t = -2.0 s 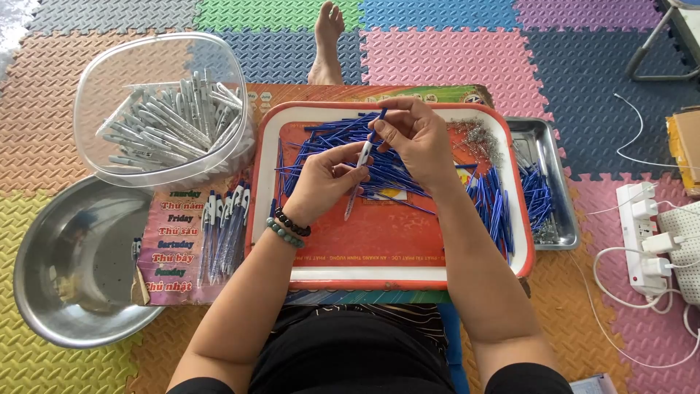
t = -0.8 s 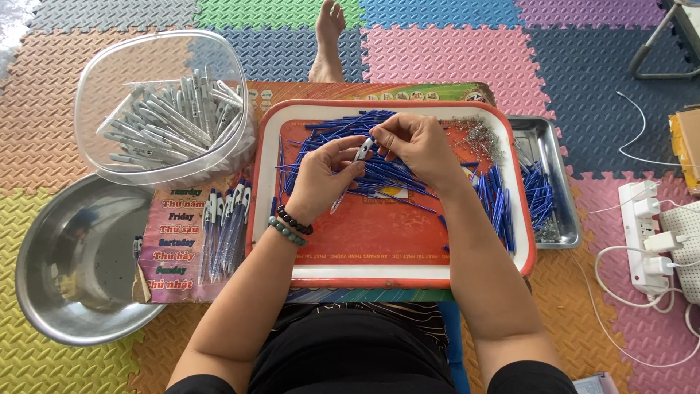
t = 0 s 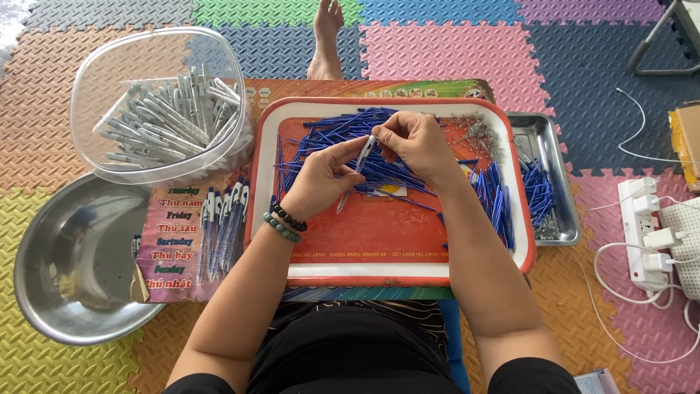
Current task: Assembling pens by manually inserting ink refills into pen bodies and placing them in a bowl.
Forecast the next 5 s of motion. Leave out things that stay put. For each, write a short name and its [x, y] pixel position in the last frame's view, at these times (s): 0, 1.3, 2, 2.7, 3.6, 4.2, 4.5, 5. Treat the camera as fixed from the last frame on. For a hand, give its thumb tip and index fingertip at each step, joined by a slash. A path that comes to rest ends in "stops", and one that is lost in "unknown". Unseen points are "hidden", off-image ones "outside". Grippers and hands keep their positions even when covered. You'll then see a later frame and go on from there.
clear pen barrel with white clip: [355, 173] [354, 167] [210, 203] [202, 232] stops
clear pen barrel with white clip: hidden hidden hidden hidden [269, 47] [358, 145] [360, 150] [370, 155]
left hand: [354, 177]/[367, 135] [356, 172]/[358, 128] [214, 210]/[208, 192] [136, 124]/[145, 116] [281, 91]/[271, 63] [353, 156]/[357, 126] [355, 164]/[363, 132] [360, 172]/[373, 145]
right hand: [376, 128]/[377, 139] [446, 104]/[451, 106] [445, 132]/[446, 128] [448, 129]/[450, 130] [434, 134]/[425, 131] [426, 133]/[425, 124] [428, 127]/[425, 122] [425, 116]/[423, 110]

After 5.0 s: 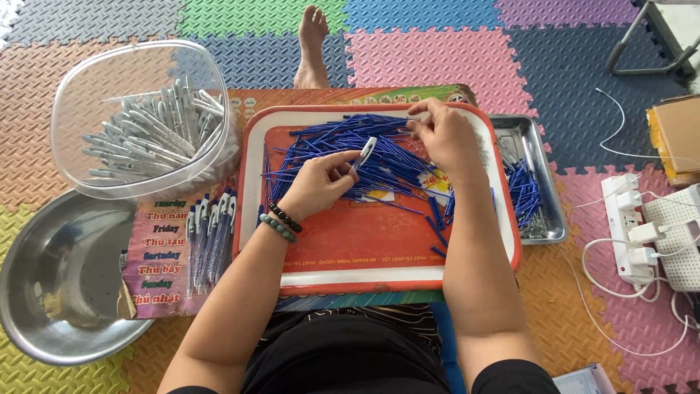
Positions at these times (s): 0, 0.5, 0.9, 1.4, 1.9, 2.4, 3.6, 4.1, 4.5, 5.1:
clear pen barrel with white clip: [357, 164] [358, 169] [356, 170] [352, 163] [326, 149] [343, 171] [341, 162] [338, 163] [345, 171] [347, 171]
left hand: [347, 181]/[360, 155] [346, 183]/[358, 162] [345, 179]/[361, 161] [342, 174]/[356, 155] [323, 146]/[330, 134] [341, 168]/[348, 150] [338, 160]/[345, 139] [336, 159]/[341, 139] [347, 171]/[355, 150] [347, 173]/[354, 151]
right hand: [410, 126]/[407, 120] [385, 141]/[384, 122] [384, 142]/[383, 121] [371, 135]/[378, 117] [366, 151]/[368, 149] [391, 111]/[410, 79] [373, 124]/[375, 124] [387, 163]/[387, 157] [382, 114]/[386, 110] [375, 119]/[385, 107]

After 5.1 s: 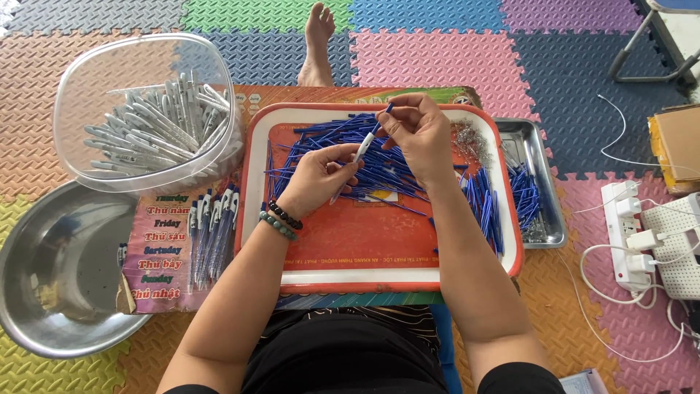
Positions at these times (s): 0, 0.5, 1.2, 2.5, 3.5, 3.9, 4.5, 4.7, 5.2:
clear pen barrel with white clip: [352, 166] [354, 168] [355, 167] [356, 162] [354, 157] [351, 158] [346, 151] [337, 146] [202, 195]
blue pen plunger: [383, 118] [383, 125] [383, 125] [384, 121] [381, 126] [378, 132] hidden hidden hidden
left hand: [352, 168]/[360, 146] [354, 170]/[361, 148] [354, 168]/[363, 145] [354, 165]/[364, 142] [351, 162]/[360, 141] [348, 162]/[358, 143] [345, 154]/[349, 128] [338, 152]/[340, 128] [204, 201]/[200, 176]
right hand: [382, 113]/[393, 102] [387, 111]/[391, 107] [392, 112]/[394, 109] [393, 111]/[389, 104] [384, 122]/[382, 120] [377, 127]/[377, 135] [428, 109]/[431, 107] [427, 134]/[429, 134] [432, 141]/[431, 136]

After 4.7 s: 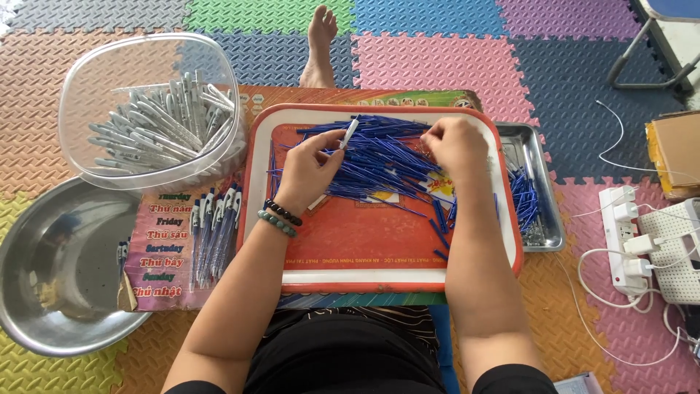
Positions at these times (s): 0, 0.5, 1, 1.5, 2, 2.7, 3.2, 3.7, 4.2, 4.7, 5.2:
clear pen barrel with white clip: [340, 148] [206, 193] [199, 219] [196, 239] stops
clear pen barrel with white clip: hidden hidden hidden hidden [161, 105] [334, 165] [357, 185] [355, 184] [352, 190] stops
blue ink refill: hidden hidden hidden hidden hidden hidden hidden hidden hidden [390, 118] [367, 149]
left hand: [341, 154]/[343, 130] [209, 200]/[205, 175] [205, 218]/[195, 203] [168, 124]/[123, 138] [180, 122]/[164, 94] [345, 148]/[345, 130] [361, 178]/[361, 146] [359, 177]/[359, 146] [356, 179]/[357, 150] [358, 186]/[365, 158] [358, 182]/[361, 152]
right hand: [428, 138]/[429, 138] [432, 145]/[432, 140] [433, 136]/[428, 127] [428, 137]/[425, 133] [426, 126]/[425, 118] [392, 122]/[402, 114] [366, 136]/[374, 129] [399, 119]/[400, 120] [403, 136]/[405, 135] [396, 110]/[414, 81] [371, 134]/[380, 117]

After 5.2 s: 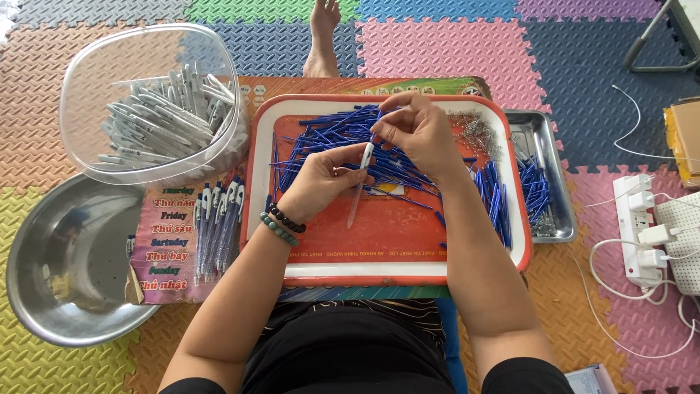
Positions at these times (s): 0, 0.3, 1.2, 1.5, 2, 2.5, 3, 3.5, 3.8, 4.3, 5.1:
blue pen plunger: hidden hidden [387, 116] [375, 123] [374, 131] [374, 132] [373, 131] [370, 133] [372, 136] hidden hidden
right hand: [375, 124]/[386, 106] [411, 128]/[410, 126] [387, 124]/[393, 88] [375, 124]/[380, 99] [375, 121]/[375, 111] [376, 120]/[379, 115] [378, 118]/[375, 112] [373, 124]/[369, 123] [375, 124]/[373, 129] [368, 132]/[371, 141] [434, 106]/[437, 104]

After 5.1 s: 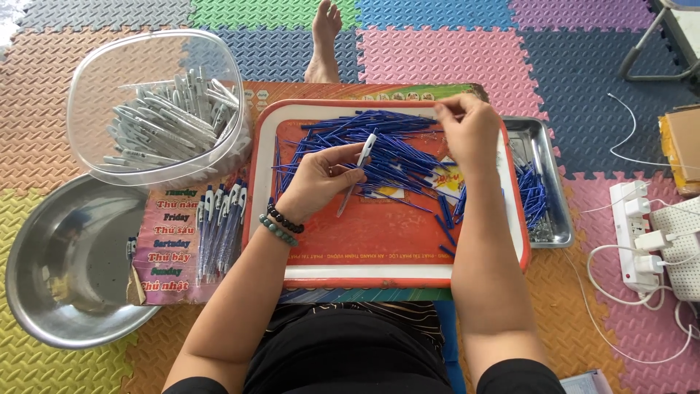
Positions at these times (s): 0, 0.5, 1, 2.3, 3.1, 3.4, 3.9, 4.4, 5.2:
clear pen barrel with white clip: [357, 174] [224, 174] [204, 204] [206, 228] stops
clear pen barrel with white clip: hidden hidden hidden [206, 33] [362, 164] [360, 164] [357, 166] [351, 159] [361, 169]
left hand: [358, 175]/[361, 144] [232, 179]/[227, 155] [221, 213]/[213, 197] outside [368, 153]/[367, 132] [368, 156]/[367, 133] [367, 156]/[366, 134] [355, 143]/[354, 124] [369, 167]/[373, 140]
right hand: [433, 107]/[436, 105] [436, 133]/[434, 127] [436, 138]/[436, 133] [427, 104]/[428, 90] [378, 110]/[389, 104] [377, 115]/[386, 109] [375, 126]/[377, 126] [397, 135]/[399, 132] [444, 80]/[449, 75]

